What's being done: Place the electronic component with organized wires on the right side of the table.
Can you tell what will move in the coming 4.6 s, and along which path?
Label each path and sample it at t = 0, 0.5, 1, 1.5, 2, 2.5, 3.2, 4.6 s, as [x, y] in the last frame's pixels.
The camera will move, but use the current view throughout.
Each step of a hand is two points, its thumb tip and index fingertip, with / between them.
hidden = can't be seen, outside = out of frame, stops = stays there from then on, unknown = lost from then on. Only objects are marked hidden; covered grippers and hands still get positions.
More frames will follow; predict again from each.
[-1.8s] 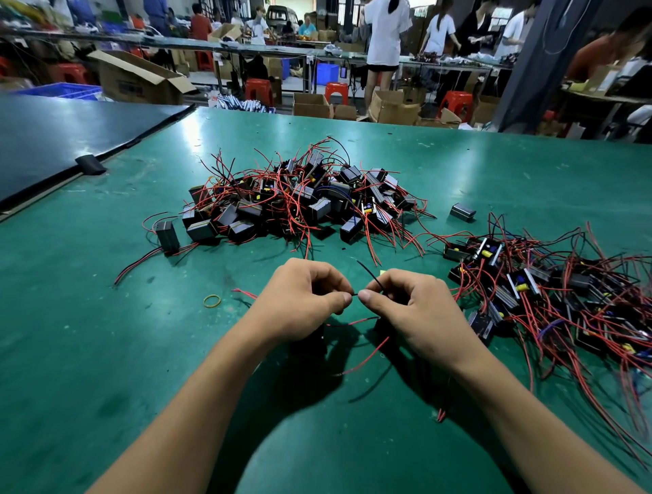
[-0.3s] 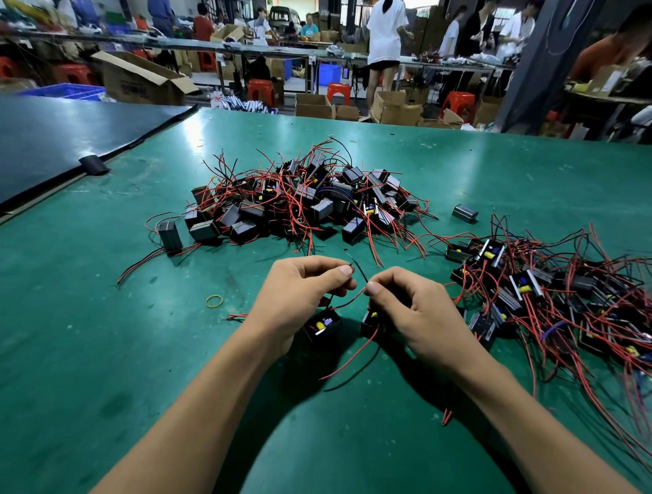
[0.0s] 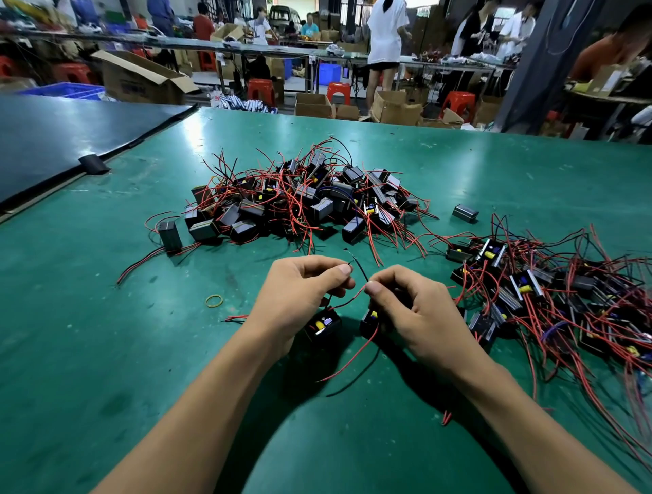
black component with red and black wires: [372, 322] [371, 323] [380, 327] [389, 328] [390, 325] [388, 329] stops
left hand: [349, 267]/[352, 272] [348, 266]/[352, 270] [353, 268]/[355, 273] [367, 285]/[368, 283] [360, 286]/[362, 286] [363, 291]/[364, 291] stops
right hand: [367, 284]/[369, 294] [360, 292]/[363, 305] [365, 279]/[364, 286] [368, 272]/[373, 295] [378, 280]/[370, 272] [368, 287]/[374, 295] [367, 296]/[367, 286] [373, 281]/[373, 298]

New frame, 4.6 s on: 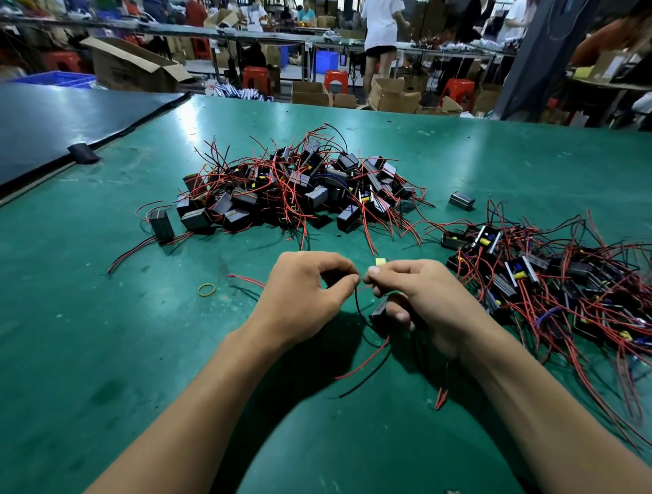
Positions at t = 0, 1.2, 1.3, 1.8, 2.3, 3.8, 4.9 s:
black component with red and black wires: hidden hidden [306, 316] [326, 328] [319, 321] [316, 316] [319, 309]
left hand: [355, 276]/[358, 279] [321, 286]/[330, 280] [331, 283]/[335, 282] [322, 283]/[339, 282] [346, 285]/[349, 276] [356, 267]/[359, 273] [358, 261]/[358, 266]
right hand: [367, 269]/[367, 286] [366, 286]/[372, 298] [367, 286]/[372, 298] [367, 291]/[361, 285] [369, 294]/[359, 303] [368, 286]/[359, 296] [365, 286]/[359, 298]

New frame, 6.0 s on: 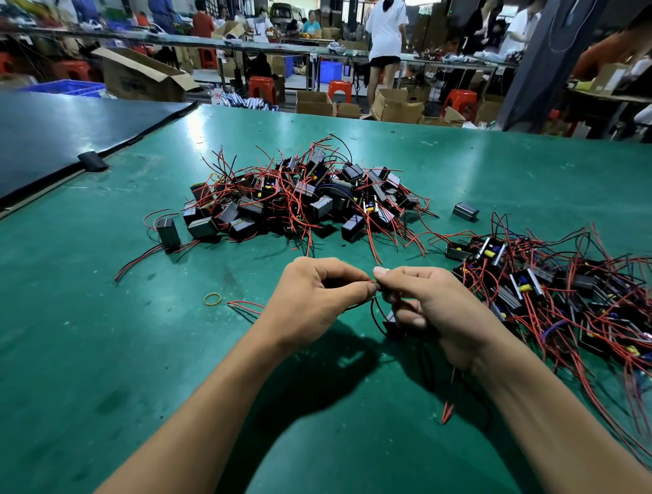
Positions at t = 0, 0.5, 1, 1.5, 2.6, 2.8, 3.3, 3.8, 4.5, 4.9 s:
left hand: [371, 287]/[371, 289] [363, 284]/[365, 288] [363, 284]/[364, 288] [362, 284]/[365, 289] [364, 287]/[364, 291] [362, 282]/[363, 288] [355, 275]/[357, 284] [362, 284]/[361, 290] stops
right hand: [373, 271]/[387, 291] [372, 283]/[372, 275] [370, 281]/[375, 278] [372, 284]/[366, 276] [370, 279]/[374, 294] [368, 276]/[370, 297] [367, 289]/[363, 282] [370, 281]/[372, 276] [374, 285]/[371, 272] [373, 282]/[375, 289]

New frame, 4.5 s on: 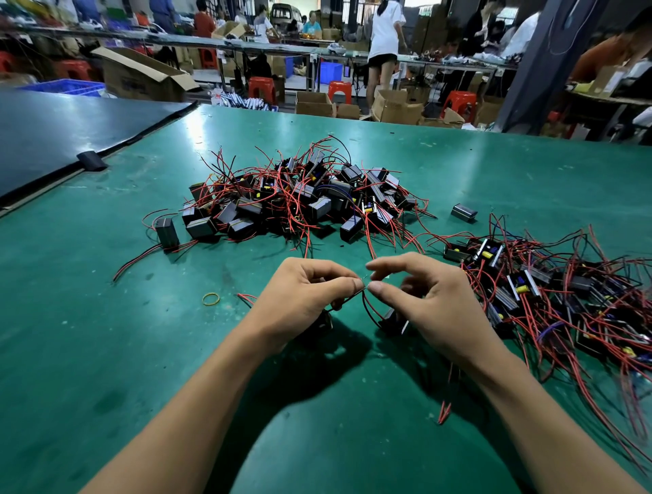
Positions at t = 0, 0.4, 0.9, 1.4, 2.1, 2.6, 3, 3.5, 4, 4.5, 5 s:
black component with red and black wires: [320, 323] [320, 324] [321, 324] [321, 327] [319, 324] [320, 324] [324, 319] [336, 303] [347, 290] [365, 251] [483, 213]
black component with red and black wires: [394, 322] [394, 321] [396, 322] [397, 323] [393, 320] [392, 320] [399, 319] [402, 313] [366, 284] [385, 245] [511, 211]
left hand: [358, 285]/[360, 291] [360, 287]/[362, 291] [358, 284]/[361, 289] [361, 288]/[363, 292] [358, 288]/[360, 294] [359, 289]/[362, 293] [352, 272]/[357, 279] [335, 287]/[332, 277] [336, 286]/[338, 260] [358, 269]/[357, 257] [355, 280]/[361, 272]
right hand: [371, 286]/[369, 273] [370, 282]/[372, 290] [370, 290]/[368, 280] [370, 282]/[375, 290] [372, 282]/[374, 277] [373, 281]/[375, 278] [380, 272]/[383, 279] [403, 325]/[376, 292] [366, 299]/[365, 278] [367, 258]/[374, 231] [483, 216]/[486, 214]

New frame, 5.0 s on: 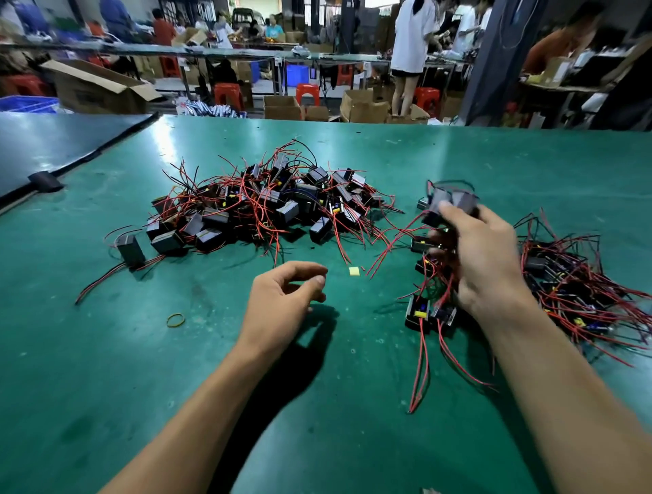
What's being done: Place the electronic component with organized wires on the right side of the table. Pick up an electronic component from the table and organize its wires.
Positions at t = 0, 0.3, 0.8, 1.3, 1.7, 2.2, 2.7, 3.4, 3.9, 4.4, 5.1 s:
black component with red and black wires: [438, 207] [449, 242] hidden hidden hidden hidden hidden hidden hidden hidden hidden
black component with red and black wires: [463, 204] [471, 238] hidden hidden hidden hidden hidden hidden hidden hidden hidden
black component with blue and brown wires: hidden hidden hidden hidden hidden [303, 210] [284, 253] [346, 320] [319, 307] [313, 324] [302, 334]
black component with red wires: [287, 212] [287, 212] [287, 212] [287, 212] [287, 212] [287, 212] [287, 212] [287, 212] [279, 229] [323, 207] [351, 303]
left hand: [323, 282]/[328, 274] [339, 298]/[345, 297] [336, 302]/[342, 303] [333, 302]/[340, 302] [316, 287]/[325, 281] [293, 268]/[299, 260] [276, 246]/[276, 253] [365, 326]/[358, 306] [334, 311]/[332, 292] [319, 299]/[303, 303] [309, 310]/[316, 304]
right hand: [439, 210]/[442, 208] [451, 241]/[474, 236] [382, 287]/[382, 273] [407, 280]/[403, 271] [313, 245]/[324, 239] [310, 216]/[316, 235] [302, 300]/[326, 315] [298, 226]/[302, 220] [277, 225]/[288, 232] [339, 205]/[333, 195] [357, 293]/[353, 285]

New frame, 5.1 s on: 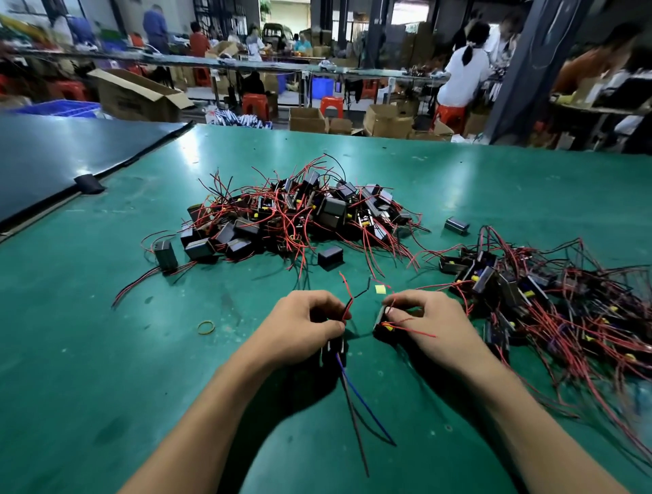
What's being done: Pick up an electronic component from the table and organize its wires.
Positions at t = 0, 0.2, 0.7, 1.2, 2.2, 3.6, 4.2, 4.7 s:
black component with blue and brown wires: [332, 349] [337, 344] [332, 338] [313, 343] hidden hidden hidden hidden
black component with red wires: [387, 323] [386, 322] [384, 329] [388, 329] [392, 326] [377, 339] [380, 334] [386, 335]
left hand: [340, 326]/[348, 320] [351, 320]/[355, 318] [342, 308]/[356, 300] [340, 294]/[348, 292] [352, 285]/[353, 276] [362, 287]/[360, 286] [369, 298]/[376, 299] [371, 299]/[378, 295]
right hand: [388, 311]/[384, 302] [386, 307]/[381, 301] [375, 307]/[371, 302] [379, 300]/[374, 302] [391, 295]/[378, 300] [368, 299]/[362, 308] [372, 294]/[374, 296] [375, 288]/[376, 295]

